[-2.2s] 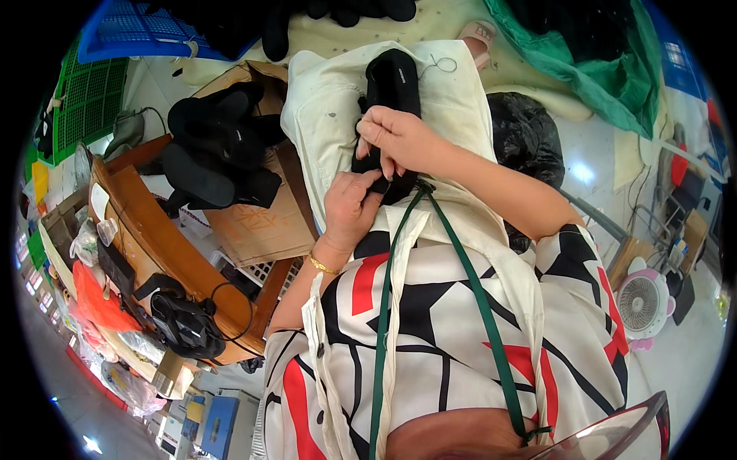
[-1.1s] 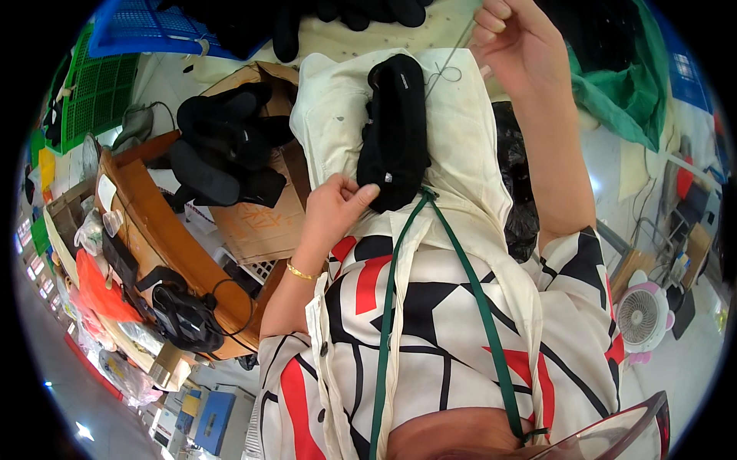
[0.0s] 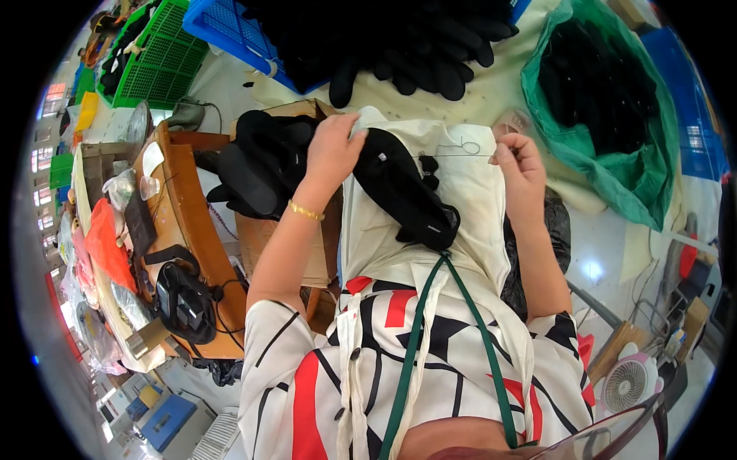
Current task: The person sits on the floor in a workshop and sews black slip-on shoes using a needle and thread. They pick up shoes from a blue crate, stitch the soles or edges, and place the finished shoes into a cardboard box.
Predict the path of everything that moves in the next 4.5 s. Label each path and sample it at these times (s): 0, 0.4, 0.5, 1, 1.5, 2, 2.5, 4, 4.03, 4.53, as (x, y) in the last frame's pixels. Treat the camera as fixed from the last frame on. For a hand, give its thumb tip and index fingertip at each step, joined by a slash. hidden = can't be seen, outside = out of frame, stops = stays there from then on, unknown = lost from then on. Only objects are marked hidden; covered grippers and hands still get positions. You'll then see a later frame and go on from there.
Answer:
black slip-on shoe: (405, 190) (406, 191) (406, 192) (405, 193) (404, 192) (403, 197) (407, 190) (399, 201) stops
needle with black thread: (488, 156) (398, 149) (393, 147) (397, 154) (401, 162) (406, 170) (405, 141) (385, 169) stops
left hand: (363, 133)/(359, 124) (380, 165)/(365, 167) (382, 169)/(365, 169) (383, 177)/(375, 170) (383, 174)/(378, 167) (377, 167)/(374, 165) (392, 172)/(380, 155) (372, 161)/(370, 166) stops
right hand: (500, 148)/(499, 141) (403, 152)/(405, 147) (394, 158)/(396, 149) (398, 169)/(393, 157) (398, 169)/(395, 158) (396, 178)/(415, 177) (421, 126)/(410, 140) (396, 179)/(395, 177) stops

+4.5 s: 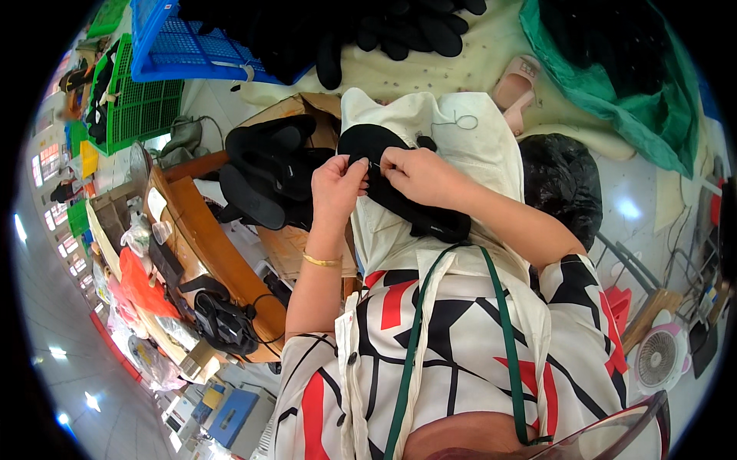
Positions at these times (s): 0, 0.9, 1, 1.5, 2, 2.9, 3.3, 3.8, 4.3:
black slip-on shoe: (401, 198) (397, 196) (397, 196) (396, 184) (399, 190) (408, 183) (408, 184) (416, 187) (389, 195)
needle with black thread: (378, 166) (373, 168) (372, 167) hidden hidden (499, 63) (459, 86) (409, 119) (374, 149)
left hand: (365, 160)/(364, 169) (357, 164)/(358, 175) (357, 164)/(358, 174) (352, 163)/(354, 166) (348, 156)/(358, 165) (364, 148)/(362, 168) (366, 151)/(361, 166) (401, 172)/(382, 158) (363, 142)/(364, 128)
right hand: (390, 171)/(390, 167) (386, 172)/(387, 170) (385, 171)/(386, 170) (384, 176)/(387, 163) (362, 166)/(370, 159) (512, 33)/(514, 41) (408, 134)/(388, 123) (409, 102)/(400, 112) (383, 110)/(387, 140)

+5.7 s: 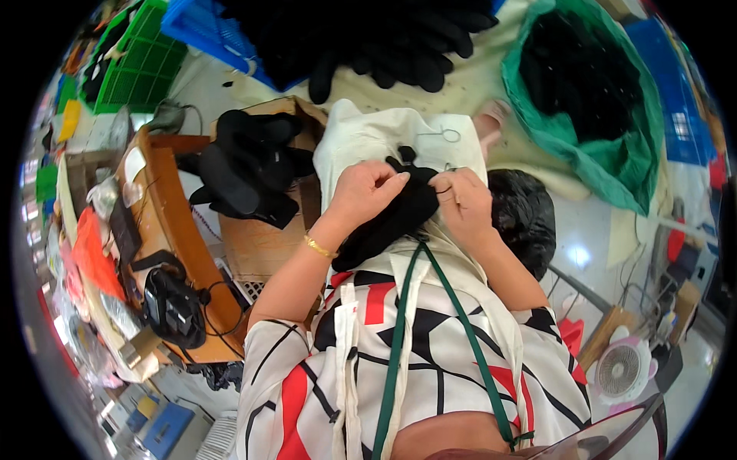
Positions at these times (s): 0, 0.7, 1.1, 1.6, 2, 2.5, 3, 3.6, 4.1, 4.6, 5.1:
black slip-on shoe: (391, 219) (394, 221) (387, 227) (395, 218) (399, 218) (402, 212) (405, 214) (386, 224) (401, 216) stops
needle with black thread: (441, 186) (419, 202) (401, 194) (475, 206) (481, 198) (547, 246) (470, 217) (400, 193) (481, 182) (510, 172) (541, 161)
left hand: (402, 183)/(396, 186) (397, 198)/(392, 205) (397, 193)/(395, 197) (388, 188)/(387, 193) (408, 194)/(402, 187) (410, 191)/(401, 187) (416, 195)/(412, 204) (394, 190)/(394, 191) (397, 200)/(397, 205) (409, 193)/(405, 195) (409, 192)/(406, 189)
right hand: (438, 184)/(438, 184) (433, 204)/(432, 203) (411, 194)/(413, 193) (493, 189)/(490, 192) (500, 182)/(496, 183) (559, 255)/(561, 253) (474, 261)/(477, 262) (415, 197)/(415, 192) (502, 168)/(499, 169) (509, 172)/(507, 167) (573, 149)/(571, 148)

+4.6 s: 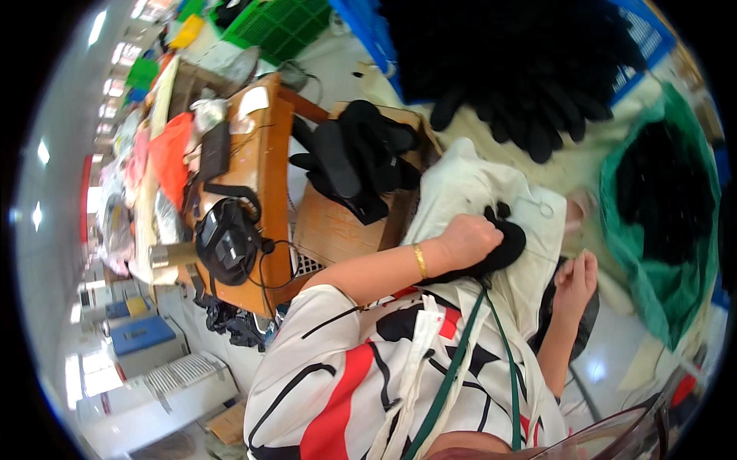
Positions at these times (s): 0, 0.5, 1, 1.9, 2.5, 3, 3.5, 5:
black slip-on shoe: (484, 260) (481, 258) (476, 257) (464, 259) (465, 261) (470, 266) (486, 251) (461, 210)
needle with black thread: (580, 257) (609, 257) (582, 239) (528, 207) (523, 222) (519, 235) (597, 249) (531, 211)
small metal thread snips: hidden hidden (483, 285) (506, 253) (504, 246) (491, 268) stops
left hand: (493, 243)/(489, 243) (493, 242)/(491, 239) (497, 231)/(492, 230) (494, 229)/(490, 231) (495, 231)/(492, 235) (500, 246)/(493, 245) (482, 255)/(478, 254) (463, 225)/(463, 213)
right hand: (580, 256)/(580, 251) (638, 254)/(637, 253) (481, 277)/(498, 286) (501, 258)/(513, 263) (503, 253)/(513, 259) (511, 246)/(514, 246) (630, 248)/(624, 248) (505, 207)/(509, 224)

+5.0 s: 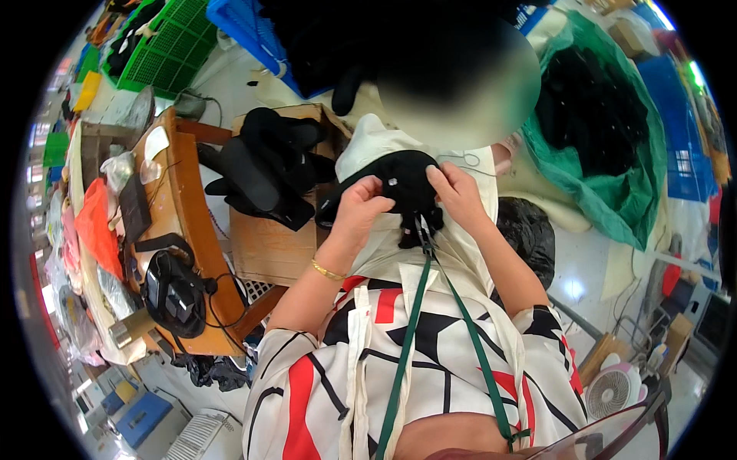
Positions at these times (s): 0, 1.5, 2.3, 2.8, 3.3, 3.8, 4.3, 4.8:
needle with black thread: (458, 168) (480, 174) (457, 160) (449, 164) (445, 171) (455, 172) (427, 209) (419, 214)
small black bow with rhinestone: hidden (432, 182) (417, 167) (425, 179) (421, 182) (400, 190) (422, 207) (418, 214)
left hand: (392, 200)/(389, 189) (433, 169)/(433, 155) (389, 140)/(394, 153) (418, 187)/(412, 187) (408, 186)/(412, 181) (404, 195)/(405, 187) (408, 214)/(415, 199) (410, 218)/(416, 204)
right hand: (430, 170)/(439, 186) (483, 181)/(475, 181) (436, 176)/(433, 161) (431, 183)/(429, 174) (425, 183)/(426, 181) (442, 189)/(442, 176) (442, 214)/(433, 207) (436, 216)/(428, 212)

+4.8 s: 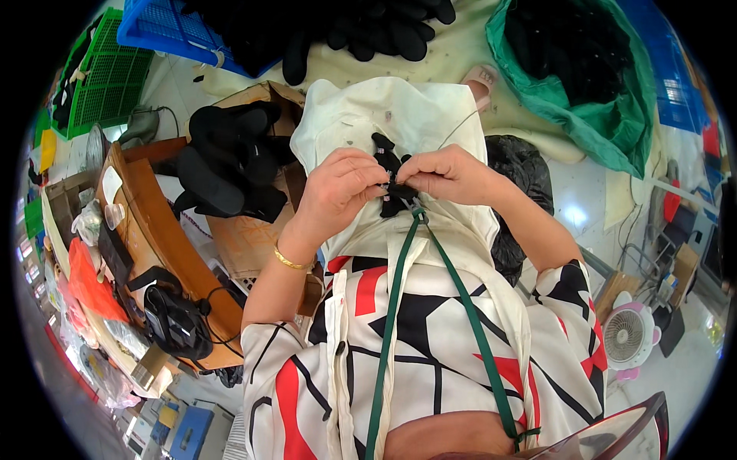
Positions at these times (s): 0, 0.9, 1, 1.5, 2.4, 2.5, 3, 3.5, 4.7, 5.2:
needle with black thread: (394, 181) (394, 190) (396, 189) (399, 188) (397, 188) (445, 167) (387, 148) hidden hidden hidden
small black bow with rhinestone: (390, 186) (394, 198) (396, 198) (403, 200) (371, 175) (370, 174) (379, 169) (396, 154) (380, 108) (376, 106)
black slip-on shoe: hidden hidden hidden hidden hidden hidden hidden (219, 136) (356, 179) (347, 186)
left hand: (382, 192)/(384, 177) (387, 203)/(385, 190) (388, 204)/(386, 191) (387, 205)/(388, 194) (375, 179)/(376, 167) (372, 178)/(370, 167) (368, 172)/(364, 163) (225, 149)/(223, 153) (374, 195)/(358, 184) (387, 195)/(364, 164)
right hand: (412, 183)/(401, 180) (406, 194)/(399, 194) (408, 195)/(400, 195) (405, 190)/(398, 186) (410, 188)/(409, 192) (476, 145)/(470, 151) (400, 169)/(395, 154) (406, 157)/(404, 154) (381, 107)/(385, 107) (377, 105)/(379, 105)

